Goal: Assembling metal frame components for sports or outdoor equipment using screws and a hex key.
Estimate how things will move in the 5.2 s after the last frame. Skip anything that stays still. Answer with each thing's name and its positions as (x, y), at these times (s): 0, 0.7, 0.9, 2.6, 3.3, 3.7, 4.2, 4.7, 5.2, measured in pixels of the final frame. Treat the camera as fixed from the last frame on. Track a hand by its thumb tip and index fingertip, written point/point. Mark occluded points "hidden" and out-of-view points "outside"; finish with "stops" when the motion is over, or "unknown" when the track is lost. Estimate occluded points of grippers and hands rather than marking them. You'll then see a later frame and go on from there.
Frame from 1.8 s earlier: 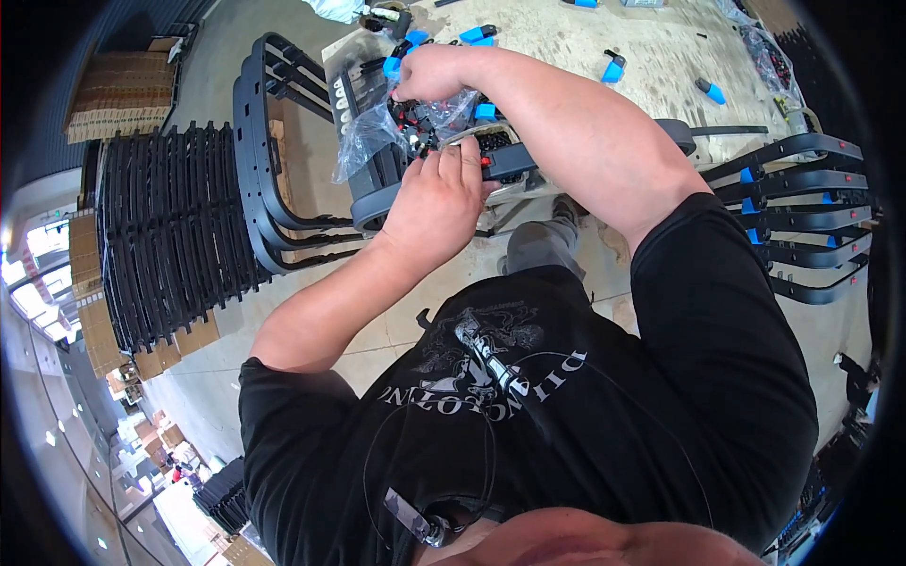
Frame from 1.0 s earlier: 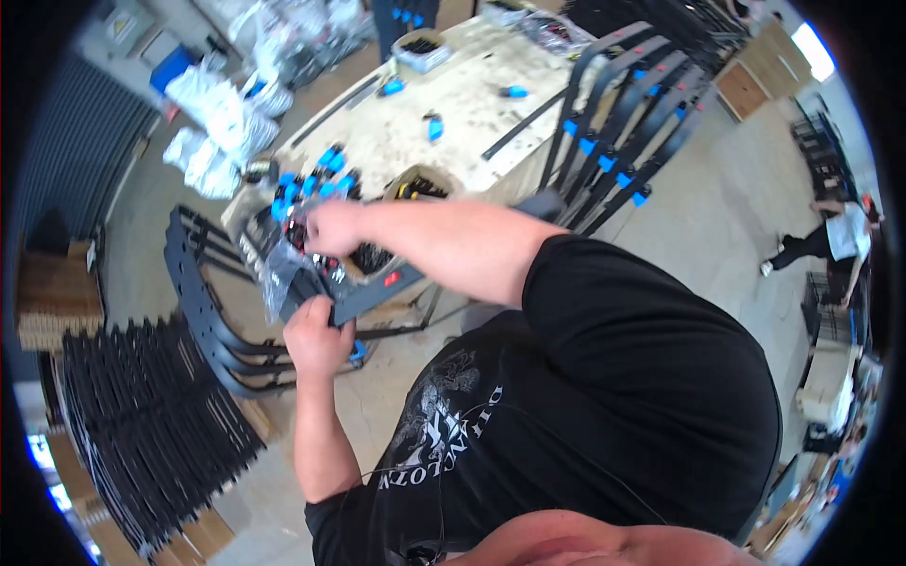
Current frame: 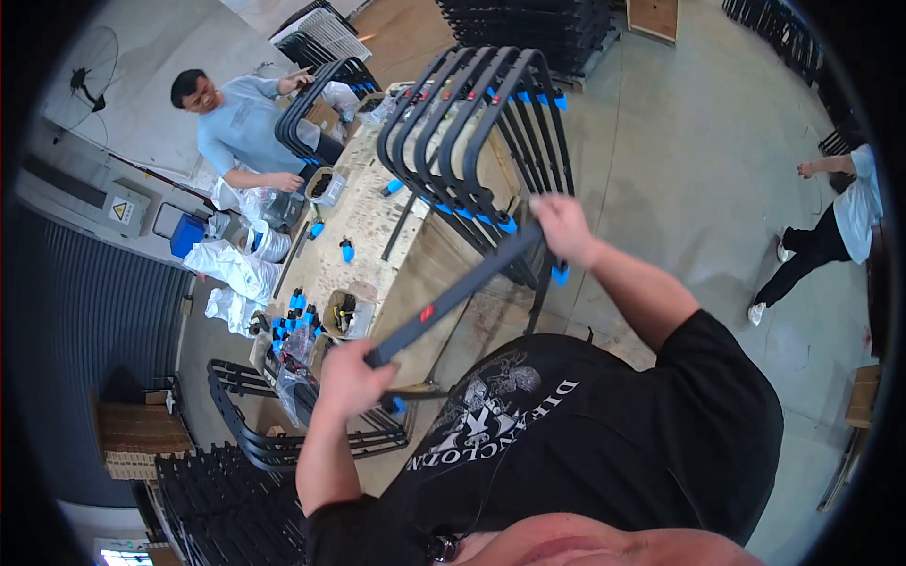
black U-shaped metal frame with red button and blue brackets: (446, 300) (564, 114) (555, 111) (434, 197) stops
black U-shaped metal frame with empty slot: (226, 410) (226, 410) (226, 410) (226, 410) (237, 467) (277, 483) (355, 453) (321, 417) (310, 374)
left hand: (393, 367)/(378, 365) (541, 159)/(531, 166) (537, 155)/(526, 161) (388, 479)/(390, 479) (253, 476)/(265, 479) (339, 481)/(335, 482) (330, 482)/(328, 496) (297, 469)/(305, 472) (283, 424)/(294, 424)
right hand: (534, 204)/(539, 220) (672, 424)/(677, 426) (677, 426)/(675, 435) (609, 329)/(608, 326) (484, 381)/(493, 373) (442, 368)/(452, 360) (401, 401)/(397, 392) (357, 360)/(354, 345) (333, 328)/(328, 317)

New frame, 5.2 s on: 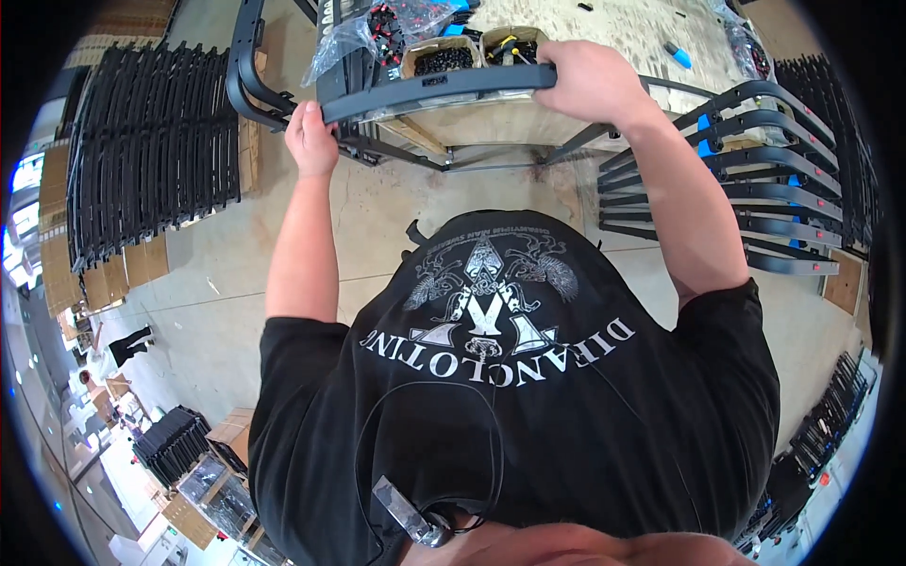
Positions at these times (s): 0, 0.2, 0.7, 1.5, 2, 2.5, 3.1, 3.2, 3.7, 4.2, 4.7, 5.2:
black U-shaped metal frame with empty slot: (436, 86) (435, 40) (433, 27) (441, 28) (446, 34) (438, 38) (451, 33) (447, 32) (450, 30) stops
left hand: (311, 102)/(327, 112) (309, 63)/(327, 74) (320, 46)/(314, 48) (404, 18)/(394, 39) (400, 20)/(386, 38) (395, 26)/(380, 41) (399, 22)/(385, 37) stops
right hand: (550, 94)/(553, 73) (535, 48)/(540, 27) (517, 36)/(525, 5) (534, 63)/(541, 58) (526, 58)/(529, 61) (520, 69)/(519, 62) (516, 60)/(510, 55) (517, 58)/(513, 53) (523, 58)/(524, 57) (523, 47)/(521, 41) (525, 47)/(522, 39) (522, 61)/(523, 55)

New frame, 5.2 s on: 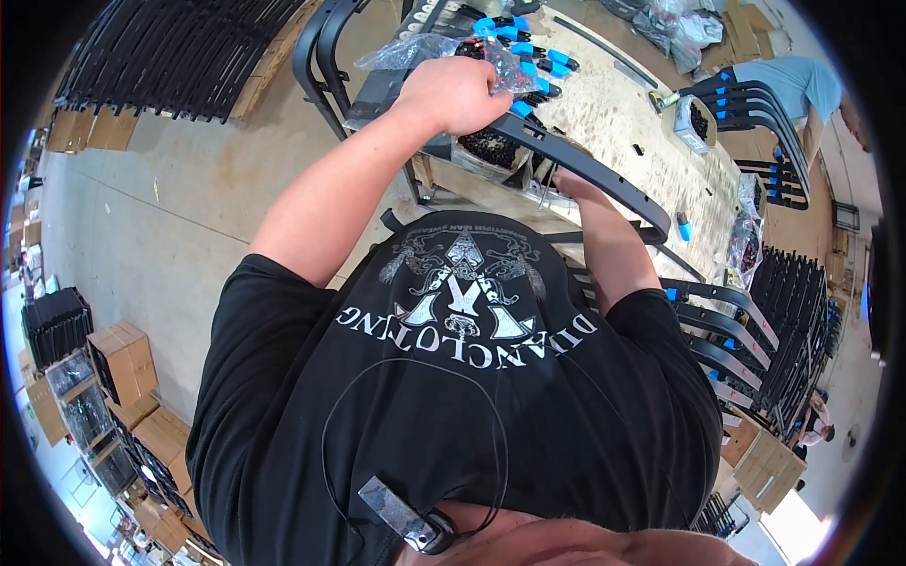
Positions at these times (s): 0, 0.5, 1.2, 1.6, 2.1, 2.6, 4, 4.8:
handful of small black screws: hidden (586, 184) (565, 240) (576, 269) (572, 304) (561, 290) (553, 230) (524, 230)
left hand: (504, 99)/(480, 94) (503, 98)/(478, 92) (463, 179)/(462, 168) (509, 149)/(506, 141) (514, 162)/(515, 150) (506, 158)/(508, 148) (543, 215)/(535, 202) (515, 237)/(511, 229)
right hand: (557, 167)/(560, 160) (609, 170)/(590, 168) (571, 229)/(568, 211) (578, 246)/(576, 254) (578, 291)/(574, 295) (566, 276)/(561, 279) (588, 202)/(548, 201) (531, 201)/(514, 200)

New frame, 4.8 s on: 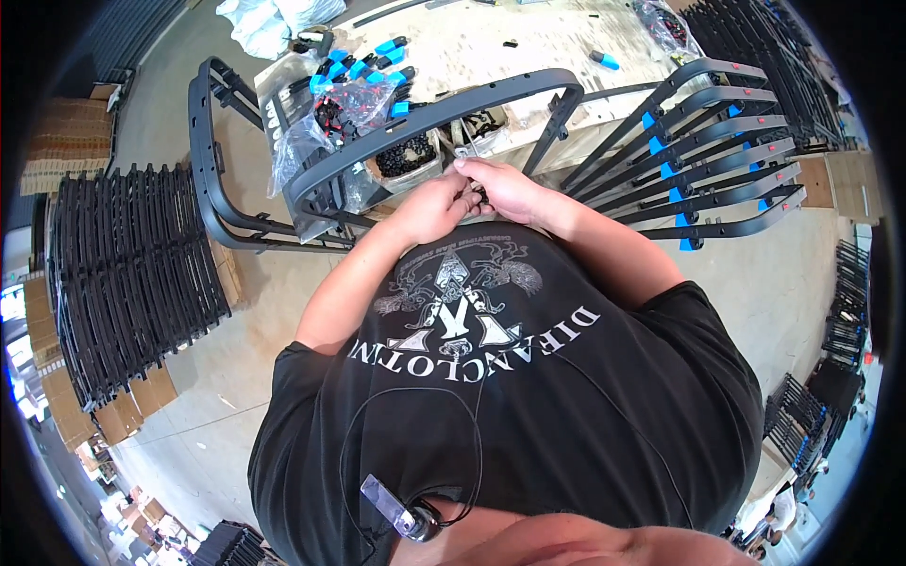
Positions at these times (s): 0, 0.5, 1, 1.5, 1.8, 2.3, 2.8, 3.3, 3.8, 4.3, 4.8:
blue and black plastic bracket: hidden hidden hidden hidden hidden hidden hidden (393, 61) (481, 60) (548, 173) (561, 162)
blue and black plastic bracket: hidden hidden hidden hidden hidden hidden hidden hidden (457, 46) (531, 167) (545, 160)
handful of small black screws: (477, 190) (487, 215) (535, 185) (561, 176) hidden hidden hidden hidden hidden (581, 156) (584, 156)
left hand: (476, 202)/(470, 199) (473, 205)/(461, 205) (547, 180)/(549, 167) (511, 122)/(508, 115) (385, 53)/(378, 58) (385, 84)/(368, 84) (414, 81)/(405, 70) (403, 72)/(390, 73) (491, 69)/(471, 34) (551, 168)/(544, 160) (568, 165)/(562, 156)
right hand: (458, 166)/(449, 177) (480, 200)/(476, 208) (525, 161)/(511, 161) (554, 166)/(553, 170) (573, 182)/(569, 186) (578, 268)/(575, 263) (569, 268)/(567, 260) (583, 246)/(578, 247) (602, 172)/(603, 173) (577, 142)/(570, 146) (580, 146)/(571, 144)

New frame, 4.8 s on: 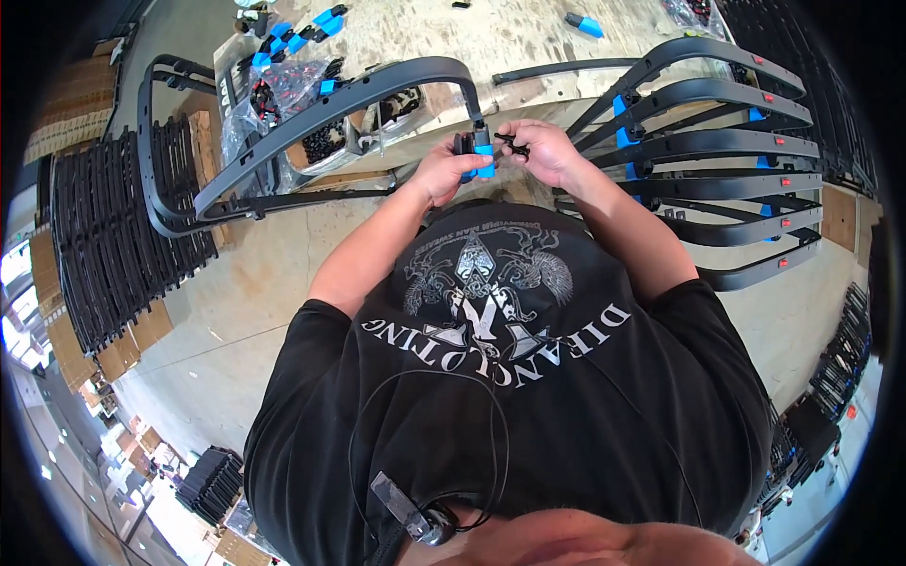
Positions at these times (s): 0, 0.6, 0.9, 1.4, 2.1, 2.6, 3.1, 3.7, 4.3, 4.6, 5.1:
blue and black plastic bracket: (483, 154) (482, 143) (482, 139) (482, 141) (479, 132) stops
handful of small black screws: (517, 147) (510, 133) (509, 128) (510, 134) (511, 143) (496, 151) (501, 164) hidden hidden hidden hidden
left hand: (489, 159)/(489, 146) (489, 147)/(478, 134) (486, 146)/(478, 132) (484, 146)/(477, 135) (467, 146)/(459, 139) (491, 169)/(485, 155) (476, 158)/(470, 146) (459, 131)/(463, 142) (461, 115)/(467, 134) stops
right hand: (511, 136)/(503, 132) (496, 112)/(496, 115) (495, 110)/(493, 114) (489, 114)/(493, 121) (497, 104)/(498, 133) (501, 101)/(469, 138) (481, 141)/(475, 153) (489, 128)/(495, 123) stops

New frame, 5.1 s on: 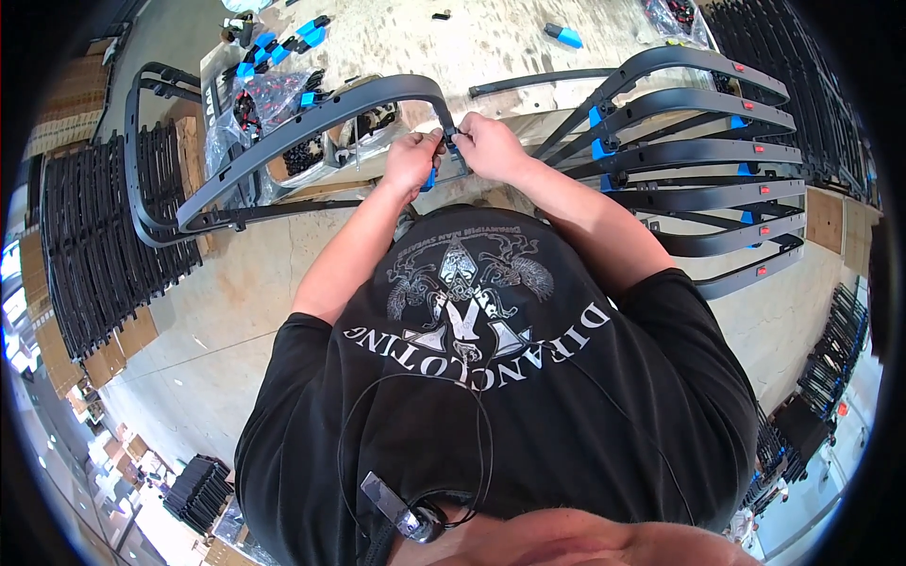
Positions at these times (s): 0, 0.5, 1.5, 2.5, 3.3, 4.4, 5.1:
blue and black plastic bracket: (429, 174) (430, 174) (427, 180) hidden hidden (252, 266) (271, 232)
handful of small black screws: hidden hidden hidden (484, 165) (291, 231) hidden hidden
left hand: (438, 131)/(442, 148) (440, 130)/(443, 145) (436, 134)/(440, 147) (446, 160)/(437, 157) (281, 246)/(279, 234) (232, 234)/(236, 235) (241, 225)/(242, 223)
right hand: (457, 139)/(467, 137) (457, 139)/(467, 136) (456, 139)/(466, 136) (462, 136)/(465, 153) (282, 211)/(281, 229) (255, 259)/(261, 269) (262, 249)/(275, 234)

